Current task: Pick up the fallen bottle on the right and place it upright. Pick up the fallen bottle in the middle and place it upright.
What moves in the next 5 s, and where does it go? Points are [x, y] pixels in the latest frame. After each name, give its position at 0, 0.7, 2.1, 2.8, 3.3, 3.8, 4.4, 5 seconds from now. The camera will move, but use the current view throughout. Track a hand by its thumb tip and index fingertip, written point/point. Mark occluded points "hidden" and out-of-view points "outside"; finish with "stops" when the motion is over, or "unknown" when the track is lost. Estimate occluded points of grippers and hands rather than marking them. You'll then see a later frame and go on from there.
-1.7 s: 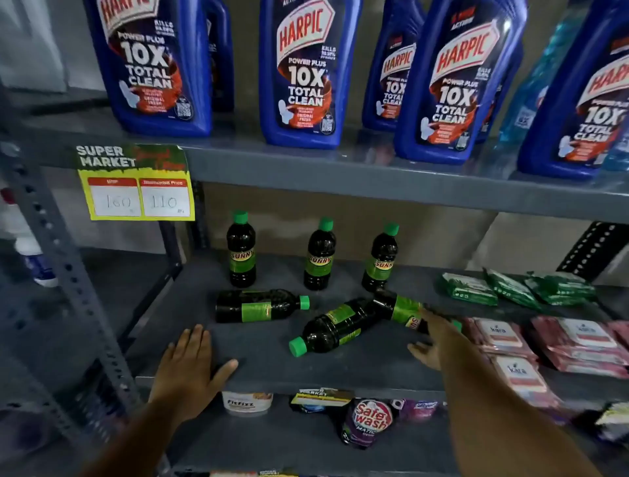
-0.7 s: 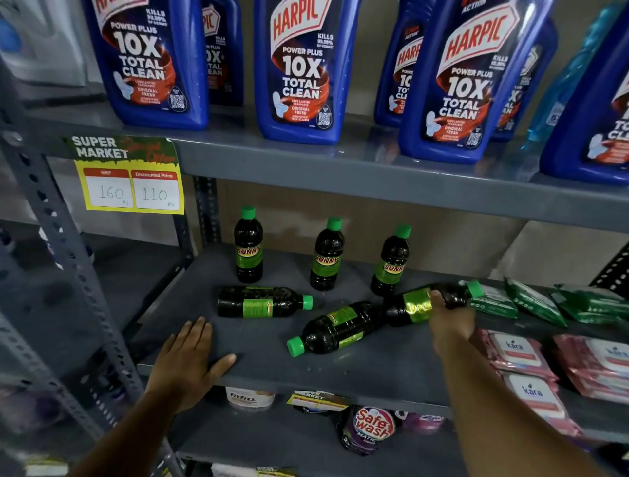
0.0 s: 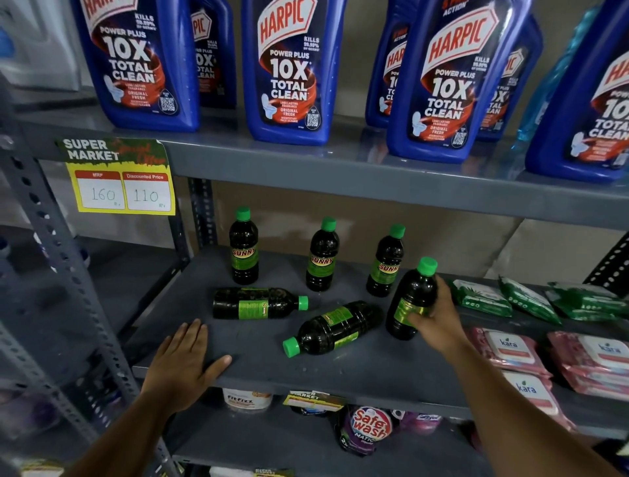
dark Sunny bottle with green cap: [412, 300] [406, 304] [401, 308] stops
dark Sunny bottle with green cap: [334, 329] [334, 329] [331, 331] [325, 297] stops
left hand: [225, 356]/[201, 322] [226, 356]/[201, 323] [226, 357]/[202, 326] [225, 355]/[200, 322] [225, 356]/[202, 320] [225, 357]/[201, 323] [208, 347]/[185, 315] [207, 349]/[185, 311]
right hand: [409, 320]/[426, 280] [401, 325]/[411, 287] [350, 344]/[328, 308] [307, 311]/[327, 286] [314, 314]/[339, 284] [316, 324]/[337, 296] [250, 314]/[270, 326] [259, 285]/[265, 301]

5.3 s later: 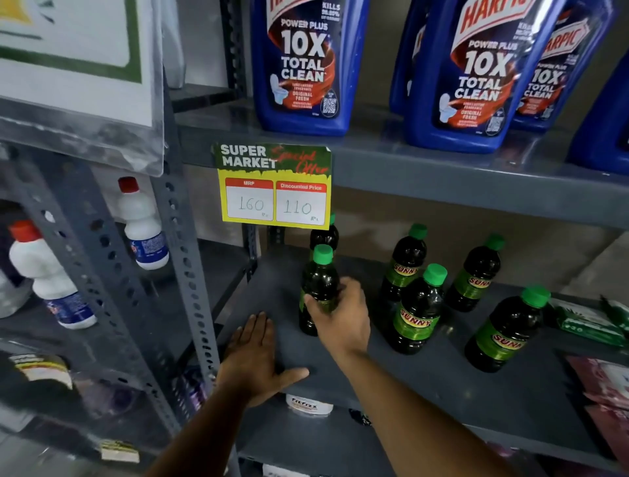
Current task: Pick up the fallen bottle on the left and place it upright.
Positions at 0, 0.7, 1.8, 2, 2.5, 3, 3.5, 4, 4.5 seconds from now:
dark Sunny bottle with green cap: [505, 331] [505, 331] [505, 331] [505, 331] [505, 331] [505, 331] [505, 331] [505, 331] [512, 345]
dark Sunny bottle with green cap: [418, 312] [418, 312] [418, 312] [418, 312] [418, 312] [417, 308] [418, 340] stops
dark Sunny bottle with green cap: [318, 292] [316, 292] [318, 302] [314, 322] [308, 333] stops
left hand: [305, 368]/[268, 314] [288, 347]/[267, 315] [280, 344]/[268, 313] stops
right hand: [309, 295]/[337, 282] [304, 316]/[325, 270] [306, 334]/[322, 298] [304, 355]/[319, 317] [308, 370]/[348, 321] [396, 327]/[425, 313] [395, 373]/[416, 347] [475, 335]/[543, 351] [481, 359]/[516, 347]

